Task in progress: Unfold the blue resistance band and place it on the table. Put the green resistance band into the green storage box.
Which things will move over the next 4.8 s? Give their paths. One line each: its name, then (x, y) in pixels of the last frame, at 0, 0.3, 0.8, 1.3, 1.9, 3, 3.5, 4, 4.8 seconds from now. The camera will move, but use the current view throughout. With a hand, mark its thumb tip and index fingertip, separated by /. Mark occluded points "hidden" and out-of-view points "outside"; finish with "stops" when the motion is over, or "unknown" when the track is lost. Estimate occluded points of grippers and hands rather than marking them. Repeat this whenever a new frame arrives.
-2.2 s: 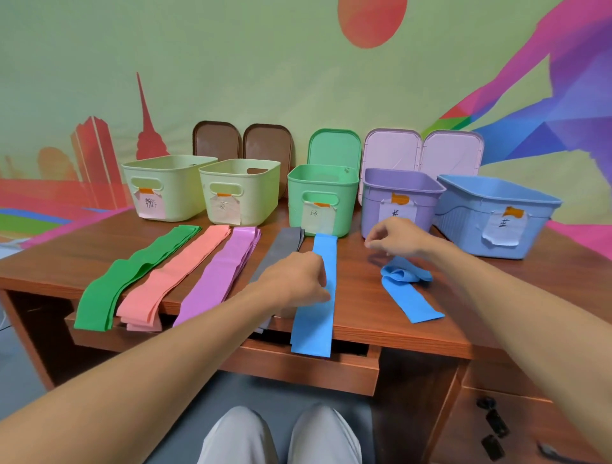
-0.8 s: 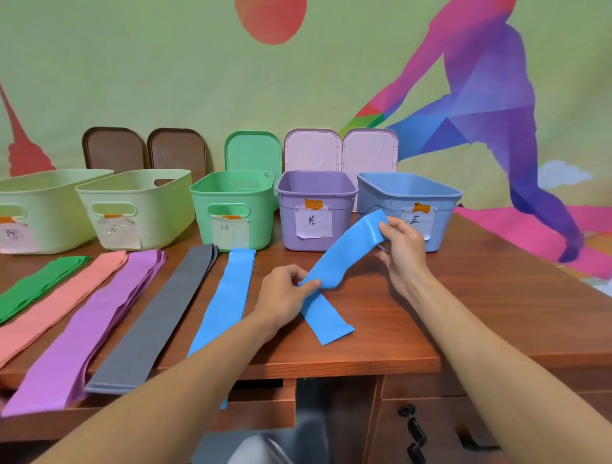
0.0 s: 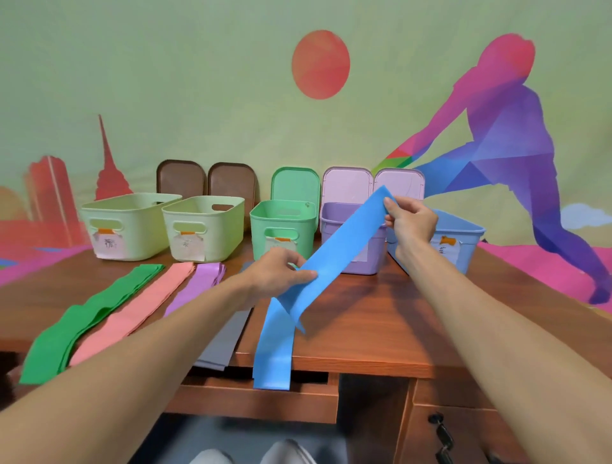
blue resistance band: (335, 254) (304, 278) (295, 312) (286, 321) (285, 322) (292, 322) stops
left hand: (319, 273)/(311, 281) (283, 293)/(283, 303) (279, 328)/(278, 323) (277, 325)/(281, 325) (279, 330)/(277, 325) (246, 307)/(246, 308) (168, 271)/(170, 274) (167, 261)/(169, 261) (88, 194)/(97, 196)
right hand: (387, 201)/(389, 200) (356, 224)/(353, 217) (316, 255)/(314, 254) (292, 274)/(295, 271) (285, 283)/(288, 284) (287, 301)/(281, 299) (224, 277)/(221, 274) (204, 262)/(201, 261) (151, 205)/(153, 211)

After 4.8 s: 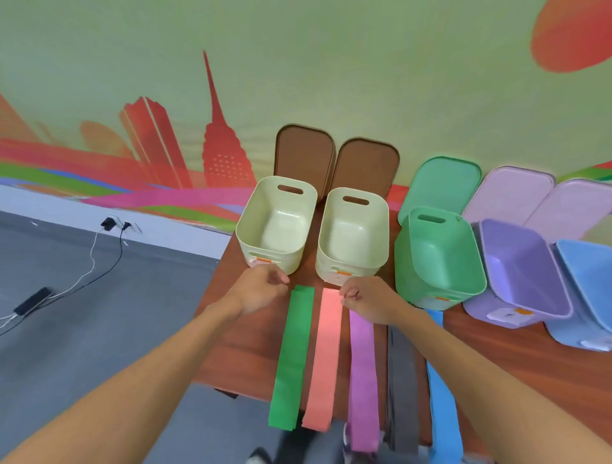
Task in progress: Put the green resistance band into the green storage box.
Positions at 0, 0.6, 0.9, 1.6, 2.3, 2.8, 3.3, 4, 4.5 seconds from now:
green resistance band: (294, 354) (294, 354) (294, 354) (291, 359) (280, 331) (325, 271) (419, 217) (443, 233) (423, 269)
green resistance band: hidden hidden hidden (305, 323) (303, 345) (342, 305) (451, 249) (468, 245) (439, 273)
left hand: (282, 285)/(287, 283) (294, 295)/(294, 289) (294, 298)/(292, 288) (289, 292)/(287, 290) (277, 257)/(278, 257) (326, 212)/(327, 214) (453, 147)/(459, 150) (472, 193)/(473, 192) (427, 235)/(428, 233)
right hand: (342, 299)/(340, 298) (328, 293)/(321, 291) (323, 298)/(317, 290) (313, 297)/(312, 291) (321, 283)/(316, 278) (364, 267)/(365, 267) (517, 189)/(510, 195) (524, 204)/(516, 207) (489, 247)/(487, 245)

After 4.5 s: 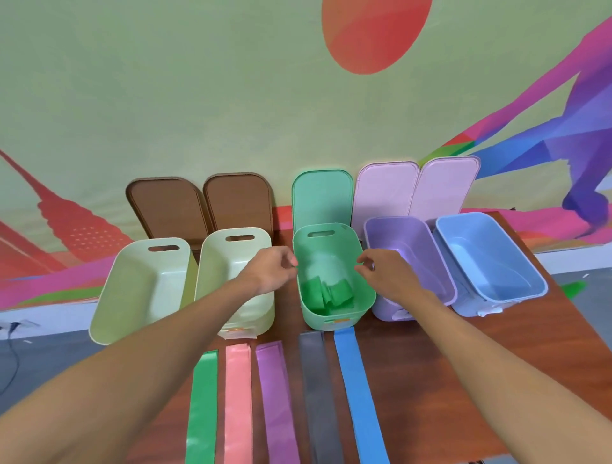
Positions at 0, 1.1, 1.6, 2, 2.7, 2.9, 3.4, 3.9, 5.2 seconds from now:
green resistance band: (203, 416) (203, 416) (203, 416) (203, 416) (203, 416) (199, 429) (190, 435) (157, 387) (326, 256)
green resistance band: hidden hidden hidden hidden hidden (220, 368) (220, 395) (214, 391) (351, 259)
left hand: (295, 270)/(296, 267) (156, 390)/(164, 385) (196, 365)/(201, 347) (188, 385)/(197, 366) (191, 366)/(200, 353) (178, 368)/(184, 363) (142, 385)/(153, 383) (132, 342)/(141, 345) (327, 222)/(326, 223)
right hand: (357, 264)/(359, 259) (224, 365)/(226, 382) (243, 359)/(239, 360) (242, 361)/(237, 360) (236, 359)/(231, 360) (221, 360)/(213, 355) (212, 360)/(209, 356) (205, 351)/(209, 334) (365, 229)/(368, 223)

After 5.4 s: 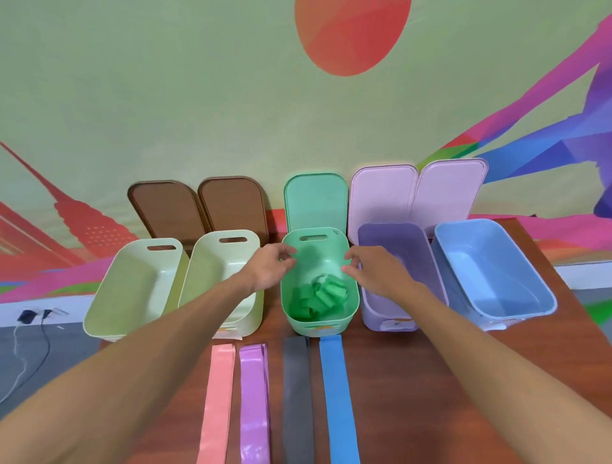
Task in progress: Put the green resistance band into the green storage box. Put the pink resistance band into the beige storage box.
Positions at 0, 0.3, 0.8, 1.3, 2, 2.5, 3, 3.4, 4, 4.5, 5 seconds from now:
pink resistance band: (218, 409) (218, 409) (218, 409) (218, 409) (218, 409) (215, 423) (207, 425) (194, 422) (201, 346) (216, 284) (174, 223)
pink resistance band: hidden hidden hidden hidden hidden (249, 365) (250, 399) (242, 392) (252, 357) (259, 289) (216, 234)
left hand: (293, 257)/(295, 252) (265, 284)/(272, 285) (222, 337)/(226, 345) (186, 370)/(193, 364) (215, 349)/(220, 347) (189, 357)/(196, 348) (162, 362)/(173, 361) (162, 347)/(170, 348) (170, 306)/(168, 308) (176, 243)/(174, 249) (114, 176)/(114, 181)
right hand: (342, 264)/(345, 255) (331, 286)/(331, 282) (266, 323)/(272, 324) (230, 361)/(236, 356) (254, 364)/(258, 364) (229, 352)/(232, 351) (231, 359)/(233, 358) (219, 363)/(220, 362) (219, 335)/(228, 331) (207, 273)/(215, 271) (154, 185)/(161, 188)

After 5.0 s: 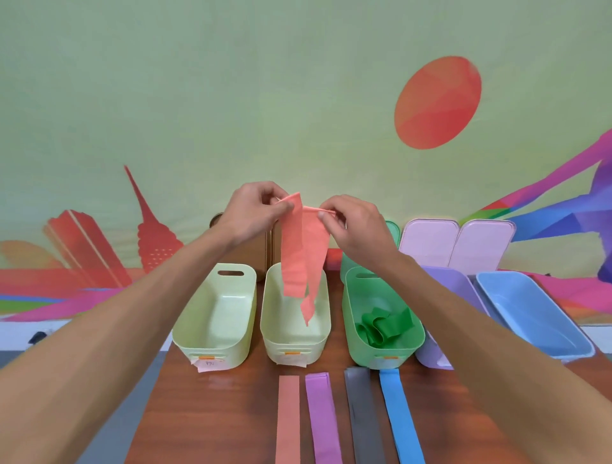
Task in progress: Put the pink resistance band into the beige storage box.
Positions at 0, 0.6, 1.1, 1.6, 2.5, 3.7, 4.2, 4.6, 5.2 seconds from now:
pink resistance band: (293, 246) (215, 273) (209, 338) stops
pink resistance band: (314, 260) (246, 268) (236, 321) stops
pink resistance band: (288, 429) (288, 429) (288, 429) (288, 429) (288, 429) (288, 452) (275, 425) (270, 328) (216, 295)
left hand: (291, 203)/(291, 207) (205, 228)/(202, 235) (190, 300)/(193, 297) (243, 328)/(250, 330) (283, 388)/(282, 375) (286, 386)/(286, 384) (272, 349)/(271, 351) (237, 291)/(246, 283) (181, 259)/(184, 261)
right hand: (323, 213)/(322, 216) (236, 219)/(236, 223) (225, 282)/(222, 283) (279, 316)/(284, 323) (329, 395)/(326, 395) (316, 399)/(313, 395) (296, 404)/(282, 399) (277, 333)/(281, 335) (224, 281)/(222, 279)

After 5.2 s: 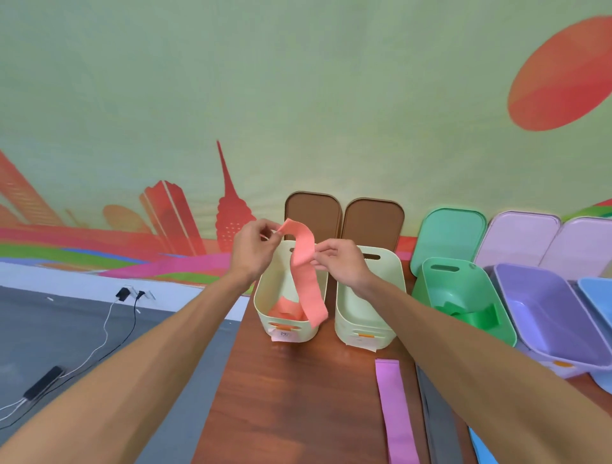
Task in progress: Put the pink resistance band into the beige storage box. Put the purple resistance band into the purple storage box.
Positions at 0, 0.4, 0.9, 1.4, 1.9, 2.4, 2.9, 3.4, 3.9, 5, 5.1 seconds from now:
pink resistance band: (303, 270) (305, 288) (303, 302) (303, 302) (303, 302) (303, 302) (303, 302) (303, 302) (303, 302) hidden hidden
purple resistance band: (396, 416) (396, 416) (396, 416) (396, 416) (396, 416) (410, 432) (411, 434) (407, 429) (463, 367) outside outside
purple resistance band: hidden hidden hidden hidden hidden (399, 363) (398, 385) (408, 400) (473, 412) outside outside
left hand: (280, 231)/(283, 234) (275, 270)/(276, 267) (305, 309)/(312, 309) (366, 364)/(371, 364) (379, 376)/(379, 366) (380, 374)/(384, 370) (370, 375)/(376, 374) (379, 356)/(381, 364) (464, 329)/(462, 330) outside (605, 269)/(607, 269)
right hand: (316, 257)/(312, 255) (310, 274)/(308, 262) (349, 308)/(344, 310) (420, 368)/(414, 368) (426, 378)/(417, 377) (410, 368)/(398, 359) (400, 374)/(395, 363) (419, 367)/(412, 363) (506, 366)/(500, 365) outside outside

